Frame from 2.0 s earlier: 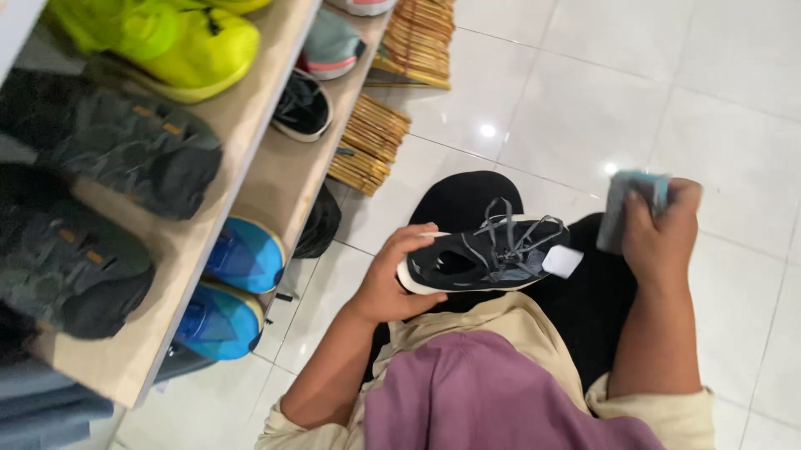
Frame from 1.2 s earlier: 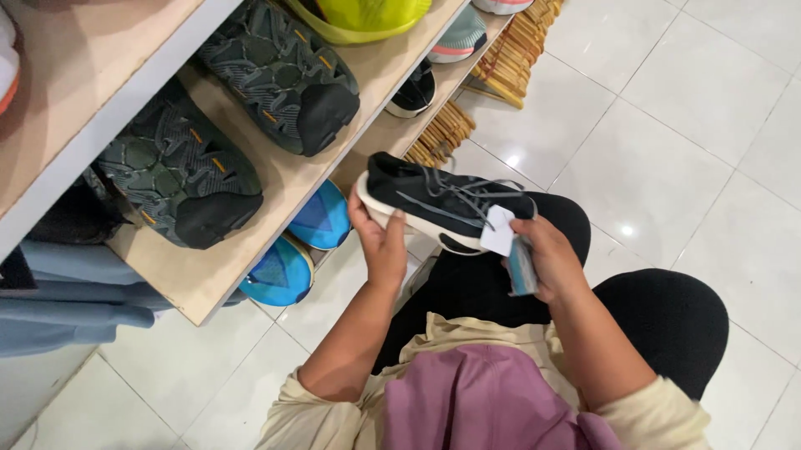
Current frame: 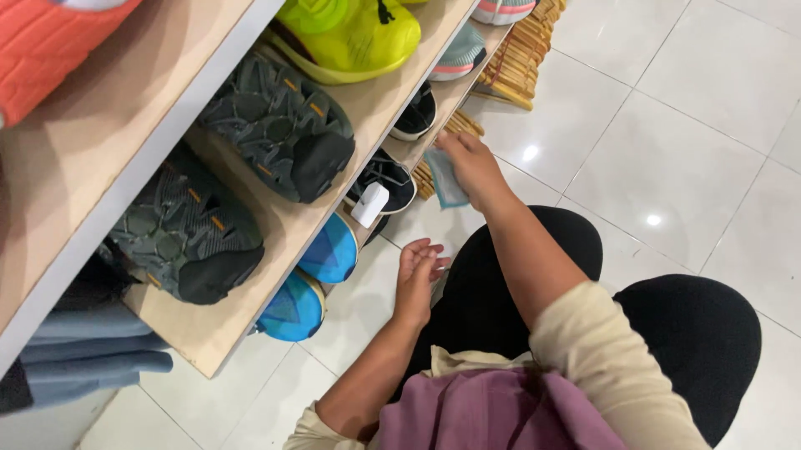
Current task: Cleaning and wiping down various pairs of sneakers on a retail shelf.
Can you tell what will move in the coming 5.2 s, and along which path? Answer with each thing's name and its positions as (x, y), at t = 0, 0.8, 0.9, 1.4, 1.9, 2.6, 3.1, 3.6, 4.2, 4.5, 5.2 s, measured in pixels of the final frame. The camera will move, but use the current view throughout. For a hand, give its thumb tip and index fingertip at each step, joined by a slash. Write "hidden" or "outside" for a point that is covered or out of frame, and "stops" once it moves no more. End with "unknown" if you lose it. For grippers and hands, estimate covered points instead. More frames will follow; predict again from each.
black sneaker with white sole: (414, 111) (498, 155) (541, 189) (615, 263) (620, 275) (611, 257) (614, 261) (613, 261) (623, 274) (615, 280) (577, 283)
grey and blue cleaning sponge: (446, 177) (587, 223) (643, 263) (731, 318) (678, 267) (596, 304) (579, 300) (697, 272) (650, 301) (754, 310) (644, 288)
left hand: (431, 253)/(429, 241) (447, 246)/(444, 238) (457, 249)/(440, 228) (549, 284)/(515, 236) (565, 308)/(528, 252) (533, 276)/(504, 237) (540, 278)/(509, 240) (546, 288)/(516, 246) (556, 299)/(531, 250) (546, 305)/(534, 244) (505, 278)/(505, 249)
right hand: (440, 135)/(436, 146) (567, 173)/(570, 191) (618, 207)/(613, 222) (765, 306)/(784, 277) (679, 274)/(722, 250) (589, 312)/(619, 304) (607, 308)/(625, 299) (691, 274)/(713, 287) (647, 307)/(674, 300) (766, 297)/(774, 302) (649, 286)/(664, 276)

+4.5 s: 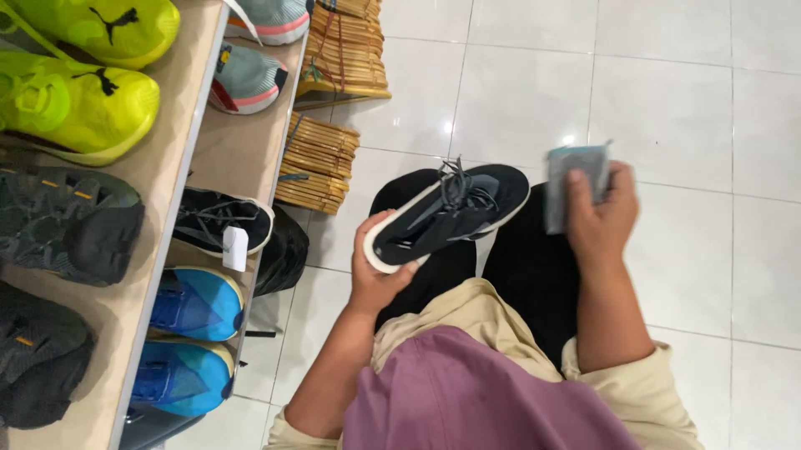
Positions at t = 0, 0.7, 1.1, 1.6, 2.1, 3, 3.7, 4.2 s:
black sneaker with white sole: (448, 215) (424, 232) (429, 228) (433, 235) (443, 229) (453, 225) (439, 242) (426, 236)
grey and blue cleaning sponge: (574, 185) (493, 208) (542, 171) (502, 170) (436, 214) (434, 254) (556, 166) (533, 170)
left hand: (416, 263)/(385, 214) (370, 255)/(367, 229) (379, 270)/(369, 229) (402, 272)/(377, 224) (431, 282)/(384, 240) (433, 283)/(392, 244) (407, 284)/(377, 252) (385, 282)/(354, 245)
right hand: (574, 171)/(587, 171) (493, 204)/(506, 190) (529, 174)/(555, 159) (496, 176)/(518, 180) (433, 228)/(451, 202) (436, 268)/(450, 238) (555, 150)/(566, 158) (533, 153)/(542, 160)

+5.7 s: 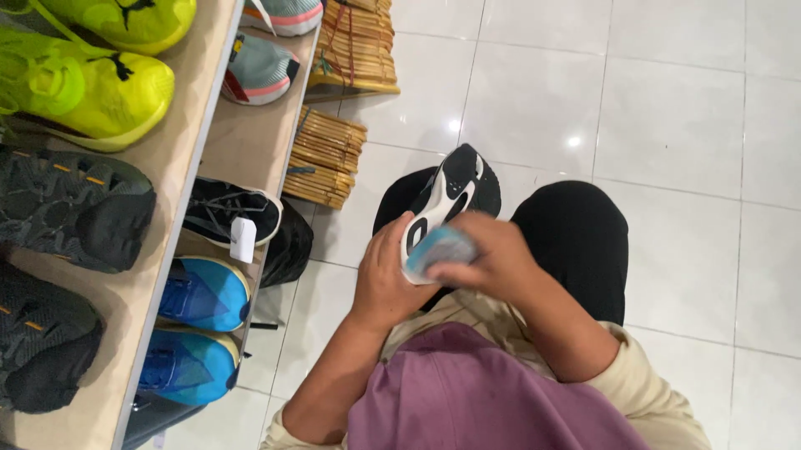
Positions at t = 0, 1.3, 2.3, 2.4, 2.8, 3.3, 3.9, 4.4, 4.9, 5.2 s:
black sneaker with white sole: (451, 206) (430, 223) (426, 212) (448, 207) (448, 215) (449, 230) (446, 219) (412, 219) (409, 224) (428, 229)
grey and blue cleaning sponge: (438, 252) (526, 168) (507, 182) (419, 244) (581, 159) (548, 184) (453, 238) (526, 181) (507, 210) (523, 190)
left hand: (439, 269)/(402, 208) (399, 268)/(377, 221) (413, 255)/(370, 225) (419, 259)/(376, 232) (417, 266)/(374, 243) (414, 276)/(377, 264) (409, 267)/(401, 244) (362, 258)/(359, 243) (360, 256)/(356, 240) (396, 281)/(392, 263)
right hand: (433, 273)/(445, 237) (509, 154)/(524, 150) (486, 190)/(537, 169) (414, 257)/(438, 219) (565, 157)/(600, 154) (537, 174)/(550, 161) (459, 236)/(486, 204) (516, 182)/(543, 173) (499, 211)/(520, 190) (516, 188)/(537, 172)

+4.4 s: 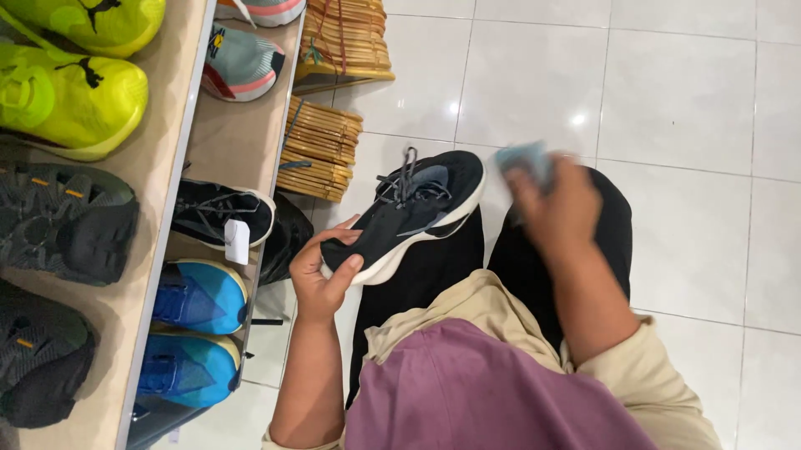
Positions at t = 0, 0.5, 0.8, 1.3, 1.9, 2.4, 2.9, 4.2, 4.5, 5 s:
black sneaker with white sole: (407, 215) (404, 220) (423, 225) (432, 226) (439, 210) (432, 226) (437, 221) (344, 144) (279, 144) (241, 149)
grey and blue cleaning sponge: (523, 171) (504, 202) (520, 181) (524, 171) (430, 237) (466, 205) (524, 163) (436, 207) (362, 197) (301, 185)
left hand: (357, 257)/(353, 241) (355, 255)/(350, 238) (392, 279)/(387, 261) (373, 286)/(399, 265) (411, 277)/(417, 274) (418, 280)/(418, 285) (412, 275)/(416, 277) (313, 237)/(290, 223) (275, 229)/(287, 226) (254, 221)/(279, 218)
right hand: (513, 173)/(541, 163) (496, 204)/(516, 181) (512, 180)/(533, 162) (519, 162)/(536, 151) (424, 249)/(447, 211) (454, 210)/(485, 189) (521, 151)/(543, 147) (429, 162)/(419, 153) (348, 153)/(345, 152) (271, 148)/(286, 141)

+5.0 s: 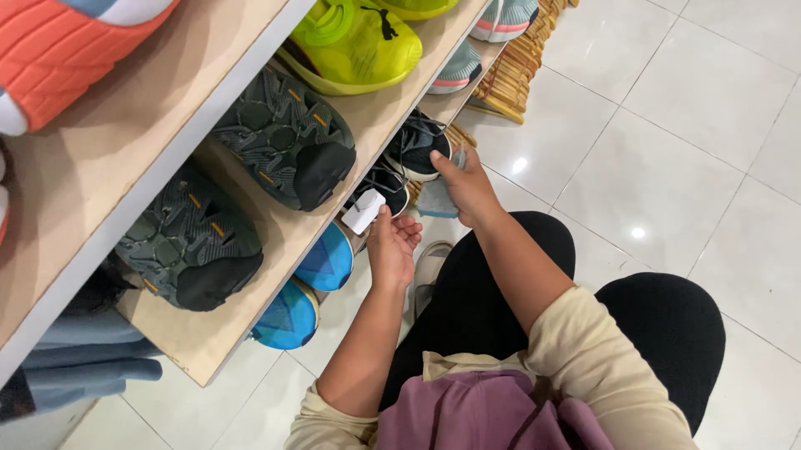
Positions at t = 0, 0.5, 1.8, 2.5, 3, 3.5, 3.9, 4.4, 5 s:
grey-blue and orange Hoka sneaker: (456, 67) (456, 67) (563, 145) (635, 279) (658, 283) (653, 273) (652, 270) (646, 264) (661, 269)
grey and blue cleaning sponge: (441, 195) (478, 172) (630, 239) (710, 343) (651, 289) (732, 267) (741, 266) (616, 244) (610, 292)
left hand: (382, 207)/(400, 213) (434, 248)/(443, 256) (474, 257)/(465, 254) (575, 297)/(551, 238) (602, 312)/(575, 255) (593, 302)/(566, 245) (593, 305)/(566, 246) (584, 303)/(557, 246) (593, 314)/(564, 248)
right hand: (436, 152)/(444, 150) (468, 151)/(473, 138) (642, 190)/(632, 201) (734, 290)/(714, 300) (652, 258)/(690, 267) (686, 280)/(718, 256) (700, 288)/(723, 265) (595, 289)/(601, 260) (592, 328)/(598, 306)

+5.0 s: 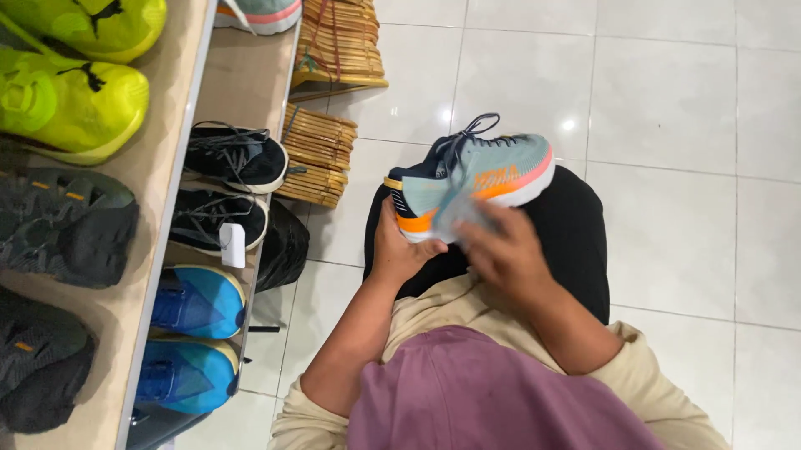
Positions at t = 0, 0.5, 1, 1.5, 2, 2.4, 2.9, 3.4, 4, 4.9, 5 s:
grey-blue and orange Hoka sneaker: (469, 180) (470, 184) (451, 194) (452, 201) (448, 212) (452, 209) (454, 201) (447, 200) (449, 217) (456, 221) (444, 223)
grey and blue cleaning sponge: (461, 217) (495, 212) (454, 232) (565, 184) (535, 198) (515, 187) (438, 233) (494, 224) (544, 208) (584, 190) (576, 200)
left hand: (447, 245)/(414, 194) (449, 242)/(413, 195) (405, 239)/(388, 213) (414, 243)/(391, 214) (404, 248)/(386, 210) (411, 251)/(390, 211) (411, 250)/(391, 211) (404, 242)/(387, 207) (384, 250)/(377, 202) (362, 271)/(369, 200) (344, 246)/(363, 196)
right hand: (464, 256)/(452, 236) (487, 255)/(480, 231) (469, 263)/(450, 249) (552, 215)/(553, 188) (534, 229)/(543, 202) (510, 222)/(518, 196) (466, 249)/(460, 227) (496, 260)/(483, 247) (543, 238)/(548, 206) (590, 211)/(594, 177) (581, 224)/(590, 187)

